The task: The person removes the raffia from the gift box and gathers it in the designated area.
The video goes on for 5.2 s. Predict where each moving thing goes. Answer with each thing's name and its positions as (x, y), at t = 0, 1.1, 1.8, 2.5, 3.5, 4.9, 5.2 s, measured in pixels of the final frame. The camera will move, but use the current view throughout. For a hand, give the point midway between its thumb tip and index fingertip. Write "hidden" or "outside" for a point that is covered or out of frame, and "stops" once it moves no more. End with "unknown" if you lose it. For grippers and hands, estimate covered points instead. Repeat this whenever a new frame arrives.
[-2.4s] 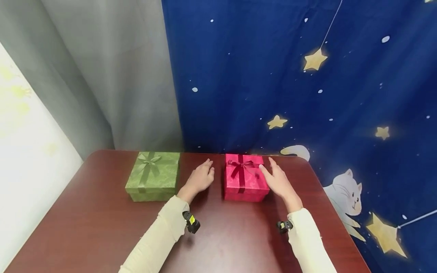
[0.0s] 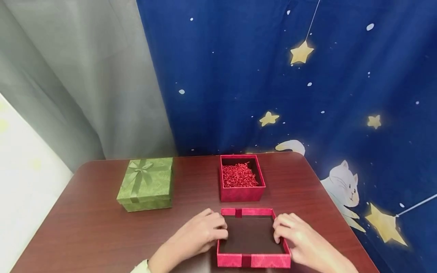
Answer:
bunch of red raffia: (239, 176) (239, 176) (239, 176) (231, 173) (281, 154) (282, 186) (282, 186)
left hand: (216, 236) (219, 243) (222, 178) (222, 170) (221, 170) (222, 169) (212, 179)
right hand: (274, 244) (266, 243) (242, 187) (224, 179) (280, 150) (275, 161) (252, 164)

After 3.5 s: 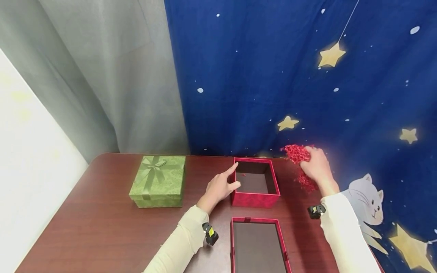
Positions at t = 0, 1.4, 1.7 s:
bunch of red raffia: (302, 163) (304, 199) (304, 199)
left hand: (234, 173) (235, 172) (225, 183)
right hand: (299, 157) (292, 168) (268, 170)

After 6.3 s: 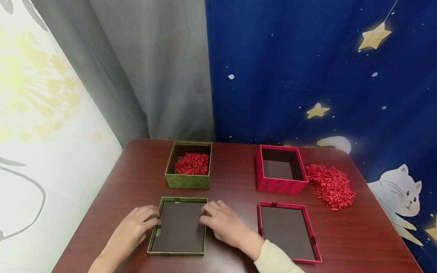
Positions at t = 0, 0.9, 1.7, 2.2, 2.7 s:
bunch of red raffia: (193, 164) (199, 164) (197, 159) (153, 139) (154, 160)
left hand: (149, 224) (195, 165) (192, 155) (146, 139) (144, 159)
right hand: (203, 221) (202, 160) stops

